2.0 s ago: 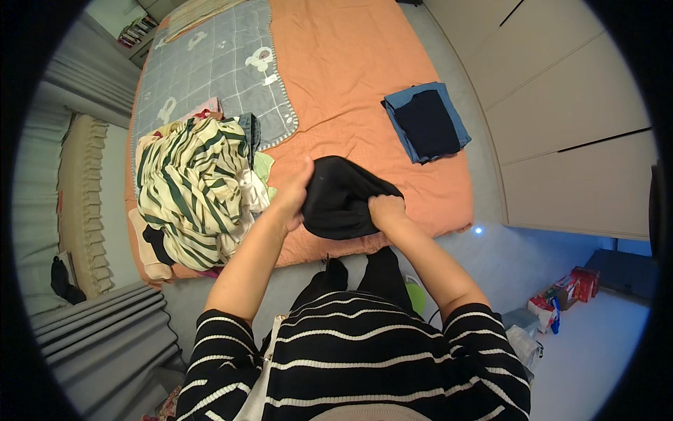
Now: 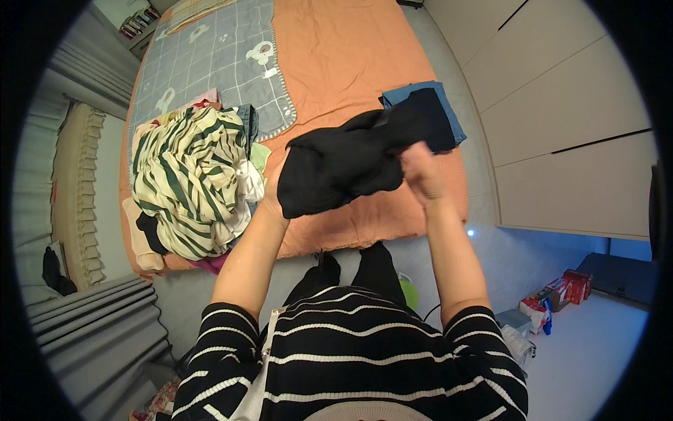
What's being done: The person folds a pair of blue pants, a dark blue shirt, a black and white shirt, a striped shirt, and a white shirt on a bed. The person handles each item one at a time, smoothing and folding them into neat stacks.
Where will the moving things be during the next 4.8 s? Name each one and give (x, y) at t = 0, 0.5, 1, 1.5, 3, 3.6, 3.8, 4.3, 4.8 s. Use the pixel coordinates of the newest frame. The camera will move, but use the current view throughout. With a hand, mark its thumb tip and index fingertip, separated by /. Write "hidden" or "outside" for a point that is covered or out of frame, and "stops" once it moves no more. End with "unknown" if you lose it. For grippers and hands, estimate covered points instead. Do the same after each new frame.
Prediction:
black top with cream lining: (345, 163) (337, 197) (355, 178) (341, 138) (347, 105) (327, 61) (346, 64) (336, 173) (335, 151)
left hand: (287, 150)/(319, 146) (307, 187)/(310, 176) (303, 155)/(318, 160) (234, 105)/(233, 106) (238, 92)/(236, 67) (206, 14)/(210, 2) (208, 98)/(214, 85) (295, 248)/(299, 243) (295, 133)/(286, 122)
right hand: (401, 156)/(387, 138) (375, 190)/(363, 179) (404, 145)/(386, 155) (438, 110)/(430, 127) (453, 65)/(455, 65) outside/(438, 1) (453, 59)/(449, 58) (393, 232)/(395, 228) (367, 125)/(370, 116)

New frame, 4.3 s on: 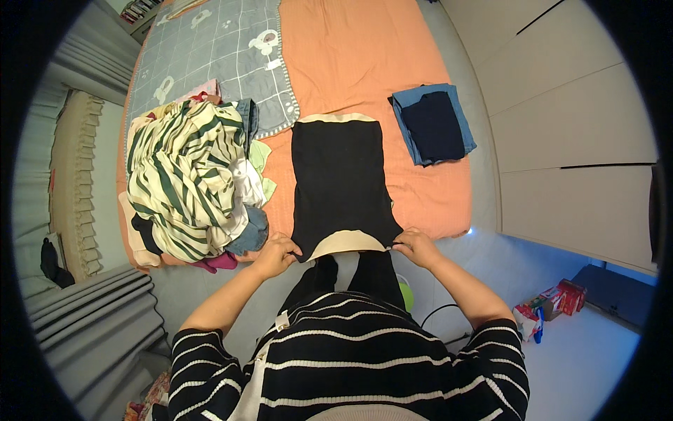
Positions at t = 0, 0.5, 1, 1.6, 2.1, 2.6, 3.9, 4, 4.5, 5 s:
black top with cream lining: (341, 184) (344, 143) (342, 144) (339, 151) (311, 145) (329, 142) (442, 108) stops
green and cream striped dress: (186, 177) (186, 177) (186, 177) (186, 177) (186, 177) (186, 177) (186, 177) (186, 177) (181, 176) (236, 208)
left hand: (293, 257)/(298, 253) (298, 132)/(290, 120) (308, 186)/(289, 182) (305, 204)/(300, 203) (298, 211)/(300, 212) (290, 196)/(310, 190) (401, 178)/(389, 165) (385, 172)/(372, 160) (196, 203)/(185, 208) (281, 240)/(279, 241)
right hand: (395, 247)/(397, 242) (376, 129)/(380, 118) (374, 186)/(381, 187) (387, 188)/(387, 191) (298, 205)/(306, 191) (342, 189)/(335, 188) (414, 158)/(420, 140) (397, 167)/(401, 147) (291, 220)/(292, 209) (280, 203)/(276, 194)

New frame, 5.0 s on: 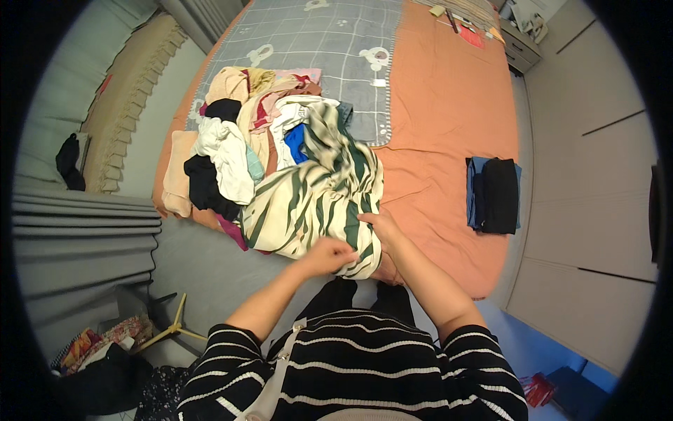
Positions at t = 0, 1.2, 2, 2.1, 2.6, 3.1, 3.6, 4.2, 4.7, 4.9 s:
green and cream striped dress: (319, 202) (454, 219) (445, 220) (439, 218) (445, 229) (436, 220) (432, 213) (445, 222) (444, 247) (444, 250)
left hand: (353, 249)/(349, 249) (475, 184)/(483, 172) (411, 136)/(423, 131) (411, 145)/(421, 143) (377, 202)/(383, 181) (388, 169)/(386, 163) (398, 143)/(407, 156) (465, 160)/(474, 179) (474, 173)/(472, 181) (461, 159)/(464, 161)
right hand: (362, 215)/(358, 205) (473, 226)/(480, 181) (497, 239)/(498, 211) (500, 234)/(502, 210) (538, 246)/(542, 235) (524, 213)/(523, 219) (514, 189)/(504, 194) (483, 177)/(472, 171) (460, 212)/(460, 194) (465, 212)/(490, 188)

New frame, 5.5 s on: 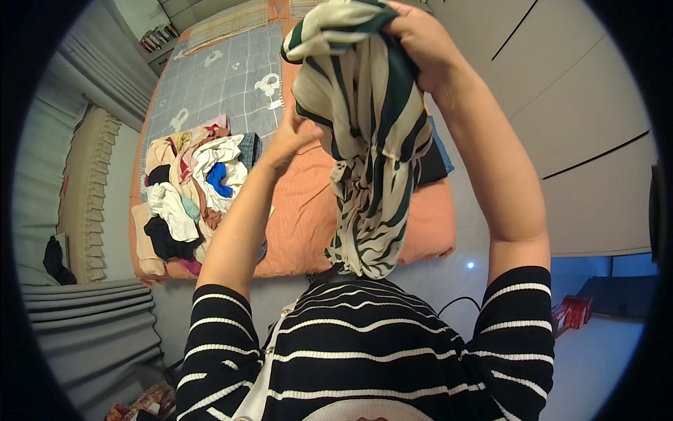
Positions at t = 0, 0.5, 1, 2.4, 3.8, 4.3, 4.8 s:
green and cream striped dress: (366, 126) (354, 192) (332, 87) (329, 158) (318, 181) stops
left hand: (317, 131)/(302, 105) (313, 213)/(319, 190) (287, 8)/(286, 0) (316, 243)/(328, 255) (309, 314)/(308, 306) (297, 317)/(300, 311) (290, 296)/(301, 293)
right hand: (363, 18)/(341, 7) (399, 180)/(387, 176) outside (352, 266)/(351, 258) (355, 205)/(351, 201) (320, 166)/(333, 159) (331, 174)/(336, 163)

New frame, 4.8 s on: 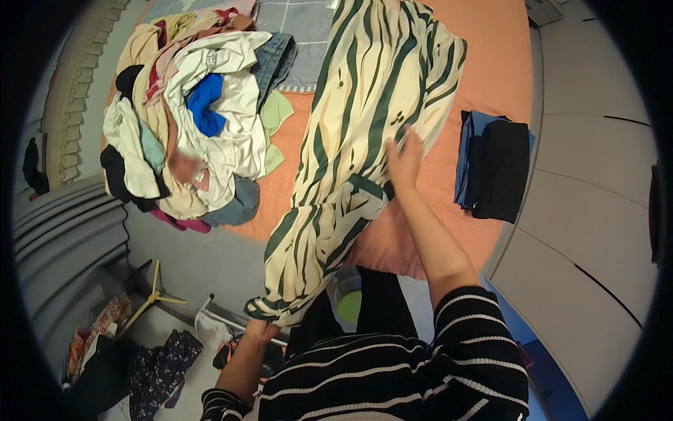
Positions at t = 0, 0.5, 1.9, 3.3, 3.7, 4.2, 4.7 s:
green and cream striped dress: (355, 147) (374, 129) (378, 137) (367, 154) (364, 148) (370, 176) (368, 147)
left hand: (270, 295)/(284, 289) (298, 219)/(295, 213) (315, 171)/(320, 179) (295, 179)/(313, 184) (328, 174)/(310, 169) (299, 171)/(311, 179) (340, 149)/(334, 150)
right hand: (384, 146)/(397, 132) (386, 194)/(375, 190) (392, 193)/(383, 182) (425, 198)/(415, 197) (393, 178)/(404, 178) (432, 199)/(419, 199) (395, 159)/(397, 160)

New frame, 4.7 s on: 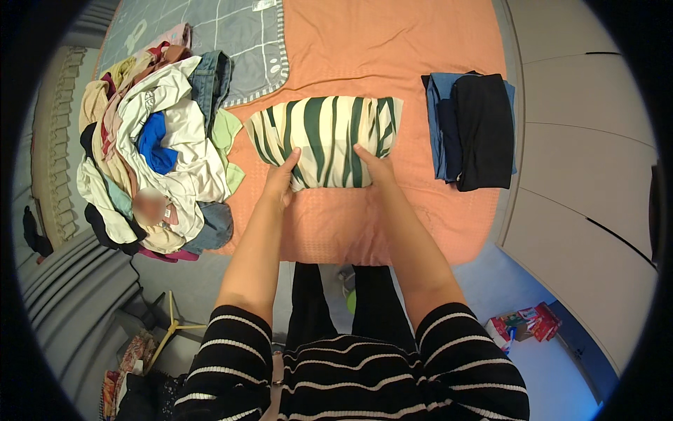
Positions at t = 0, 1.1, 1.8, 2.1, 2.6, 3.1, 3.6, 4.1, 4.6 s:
green and cream striped dress: (326, 141) (479, 126) stops
white shirt: (103, 200) (103, 200) (103, 200) (103, 200) (79, 201) (107, 246) (108, 231) (153, 279) (181, 288)
left hand: (296, 150)/(295, 152) (464, 120)/(442, 101) (338, 191)/(320, 173) (184, 194)/(169, 189) (115, 222)/(106, 215) (181, 285)/(175, 281) (78, 222)/(85, 211) (112, 275)/(127, 252) (93, 252)/(82, 228)
right hand: (359, 147)/(365, 146) (477, 172)/(474, 167) (424, 174)/(448, 155) (303, 236)/(304, 211) (228, 258)/(231, 235) (158, 243)/(164, 234) (150, 268)/(137, 240) (151, 306)/(156, 243) (339, 323)/(346, 261)

